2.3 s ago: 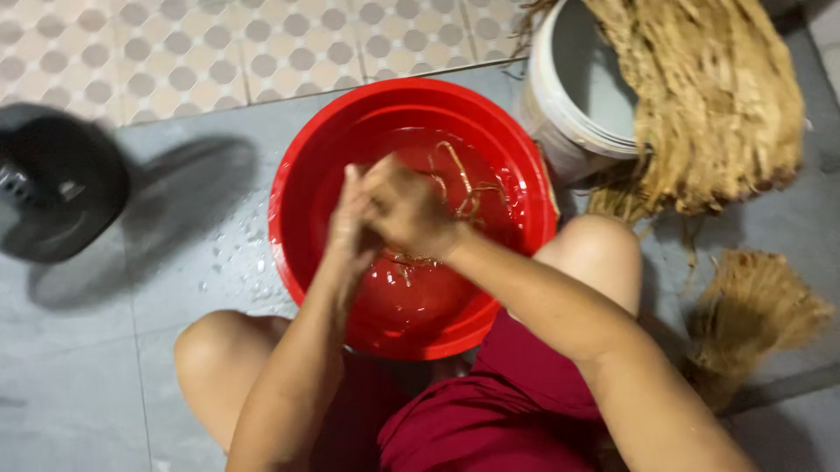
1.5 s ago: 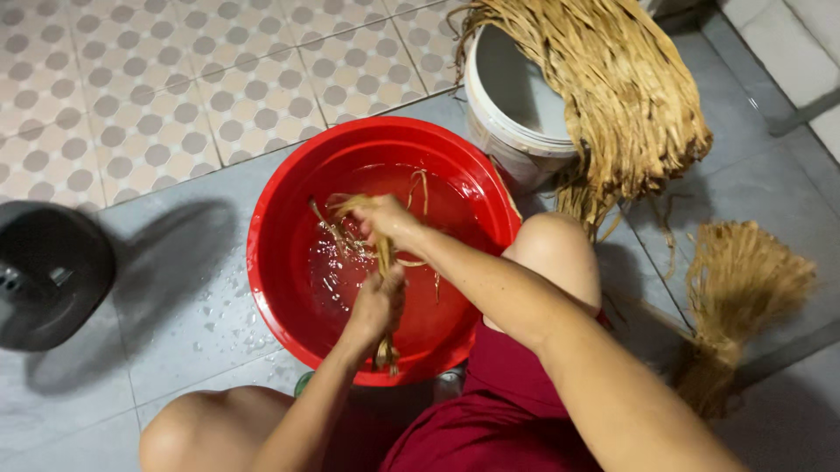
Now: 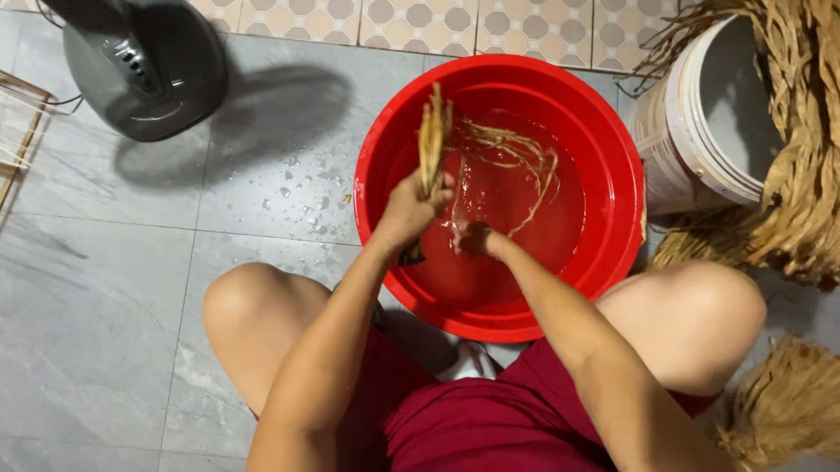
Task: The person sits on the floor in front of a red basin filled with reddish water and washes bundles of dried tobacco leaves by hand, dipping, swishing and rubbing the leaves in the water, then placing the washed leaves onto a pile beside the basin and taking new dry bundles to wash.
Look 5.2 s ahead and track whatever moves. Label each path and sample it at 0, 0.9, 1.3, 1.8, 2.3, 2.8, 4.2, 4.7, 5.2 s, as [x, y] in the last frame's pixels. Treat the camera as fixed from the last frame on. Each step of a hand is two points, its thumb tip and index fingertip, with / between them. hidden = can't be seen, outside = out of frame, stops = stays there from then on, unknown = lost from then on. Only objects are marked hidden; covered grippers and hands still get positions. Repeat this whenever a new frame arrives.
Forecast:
bundle of dried tobacco leaves: [436, 138] [423, 144] [456, 157] [400, 141] [470, 163] [486, 168] [458, 166] [466, 157] [466, 154]
left hand: [450, 191]/[449, 178] [454, 169]/[455, 173] [475, 202]/[472, 203] [421, 170]/[425, 172] [478, 217]/[474, 228] [493, 230]/[486, 252] [457, 204]/[459, 211] [472, 205]/[480, 201] [480, 227]/[483, 231]
right hand: [450, 240]/[453, 228] [487, 148]/[479, 168] [484, 165]/[476, 172] [550, 156]/[523, 167] [464, 166]/[455, 166] [485, 171]/[478, 172] [543, 151]/[493, 155] [520, 174]/[482, 177] [475, 205]/[455, 204]

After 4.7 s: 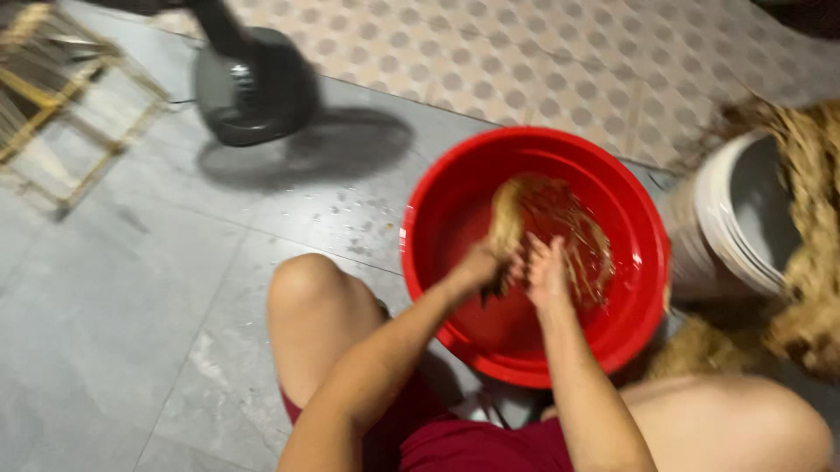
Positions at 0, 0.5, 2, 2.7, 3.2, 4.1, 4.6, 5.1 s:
bundle of dried tobacco leaves: [514, 207] [515, 204] [527, 207] [529, 218] [520, 229] [539, 246] [514, 279] [693, 119]
left hand: [512, 251]/[520, 249] [514, 273]/[516, 278] [506, 267]/[497, 276] [502, 269]/[497, 274] [494, 265]/[495, 268] [520, 239]/[528, 262] [468, 242]/[473, 239] [572, 179]/[583, 188]
right hand: [560, 232]/[522, 230] [517, 249]/[497, 246] [494, 274]/[495, 284] [529, 286]/[524, 290] [508, 314]/[508, 313] [585, 288]/[570, 270] [604, 315]/[592, 299] outside

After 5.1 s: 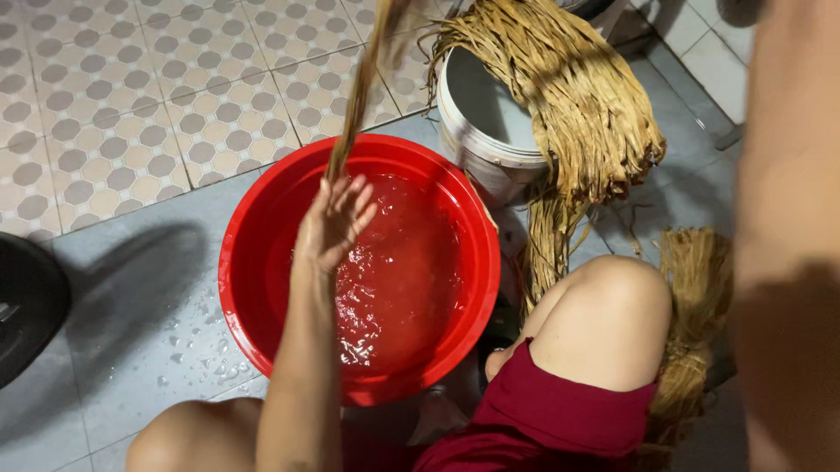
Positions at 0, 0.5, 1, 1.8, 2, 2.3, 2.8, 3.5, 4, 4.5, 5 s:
bundle of dried tobacco leaves: [365, 79] [586, 7] hidden hidden hidden hidden hidden hidden hidden hidden hidden
bundle of dried tobacco leaves: hidden hidden hidden [562, 267] [561, 266] [598, 265] [591, 266] outside [599, 245] [459, 226] [372, 215]
left hand: [326, 185]/[347, 181] [292, 200]/[303, 189] [304, 220]/[309, 207] [294, 239]/[300, 230] [295, 239]/[300, 231] [292, 240]/[297, 231] [282, 249]/[287, 237] [280, 248]/[286, 233] [233, 257]/[234, 236] [208, 300]/[206, 278] [287, 308]/[272, 294]
right hand: [600, 20]/[590, 29] [642, 41]/[642, 43] [687, 105]/[685, 104] [547, 279]/[556, 279] [558, 276]/[559, 280] [602, 279]/[598, 277] [585, 299]/[587, 299] outside unknown

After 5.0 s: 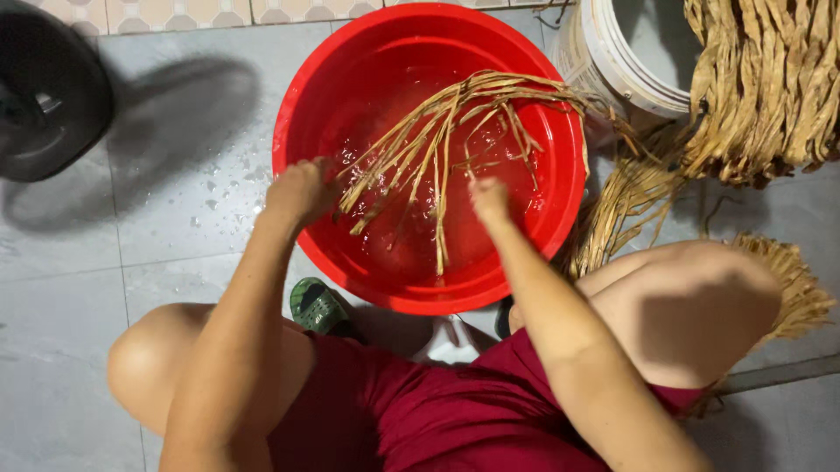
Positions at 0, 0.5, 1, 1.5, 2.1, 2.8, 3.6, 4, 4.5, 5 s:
bundle of dried tobacco leaves: [453, 111] [453, 111] [435, 113] [425, 107] [418, 113] [413, 112] [389, 117] [394, 124] [420, 138] [410, 130]
left hand: [340, 182]/[326, 163] [362, 170]/[333, 135] [420, 183]/[401, 185] [402, 187]/[400, 187] [415, 192]/[418, 203] [403, 168]/[430, 184] [402, 169]/[426, 172] [417, 184]/[411, 184] [423, 189]/[428, 204] [412, 158]/[433, 164]
right hand: [465, 179]/[464, 178] [455, 177]/[456, 183] [416, 177]/[434, 179] [449, 176]/[446, 181] [421, 188]/[420, 202] [415, 166]/[410, 168] [394, 169]/[397, 151] [468, 141]/[480, 145] [424, 176]/[426, 169] [424, 149]/[423, 140]

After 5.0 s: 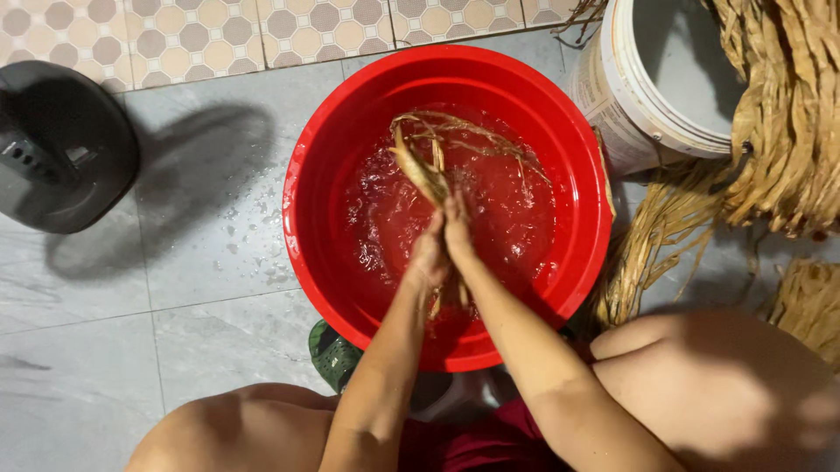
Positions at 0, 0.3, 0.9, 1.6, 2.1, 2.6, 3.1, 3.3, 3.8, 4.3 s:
bundle of dried tobacco leaves: [425, 173] [389, 184] [418, 191] [449, 213] [436, 225] [458, 243] [465, 218] [455, 178] [404, 183] [393, 187]
left hand: [427, 206]/[450, 208] [388, 208]/[415, 205] [429, 212]/[452, 214] [421, 212]/[434, 217] [428, 210]/[451, 206] [465, 242]/[476, 235] [462, 227]/[465, 228] [453, 187]/[452, 183] [370, 209]/[354, 184] [397, 256]/[391, 236]
right hand: [440, 193]/[438, 181] [401, 219]/[400, 196] [424, 196]/[424, 193] [431, 212]/[431, 208] [436, 194]/[433, 184] [467, 195]/[471, 195] [478, 132]/[467, 155] [509, 107]/[487, 118] [413, 267]/[429, 266] [389, 266]/[389, 236]

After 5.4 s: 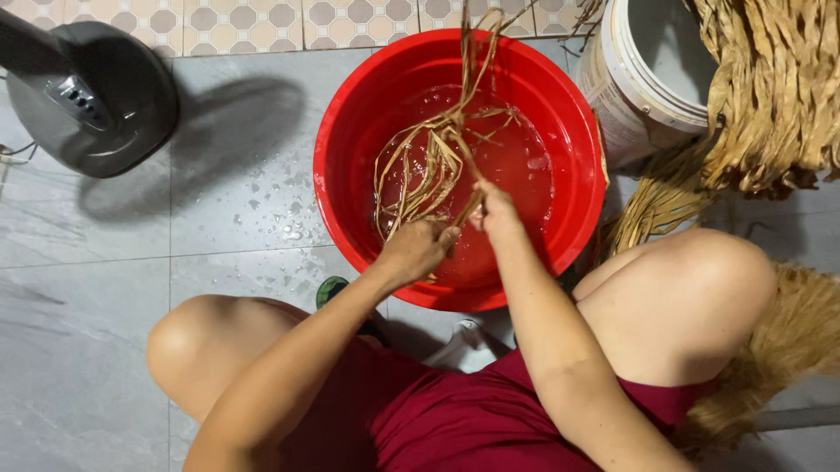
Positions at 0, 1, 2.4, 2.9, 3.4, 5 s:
bundle of dried tobacco leaves: [436, 151] [459, 172] [462, 142] [469, 155] [455, 152] [454, 142]
left hand: [456, 228]/[446, 250] [367, 181]/[378, 205] [408, 185]/[404, 184] [367, 163]/[383, 176] [380, 162]/[389, 156] [367, 149]/[384, 147]
right hand: [479, 174]/[471, 183] [533, 162]/[516, 175] [409, 166]/[406, 173] [516, 162]/[505, 168] [435, 213]/[435, 226] [424, 188]/[425, 191]

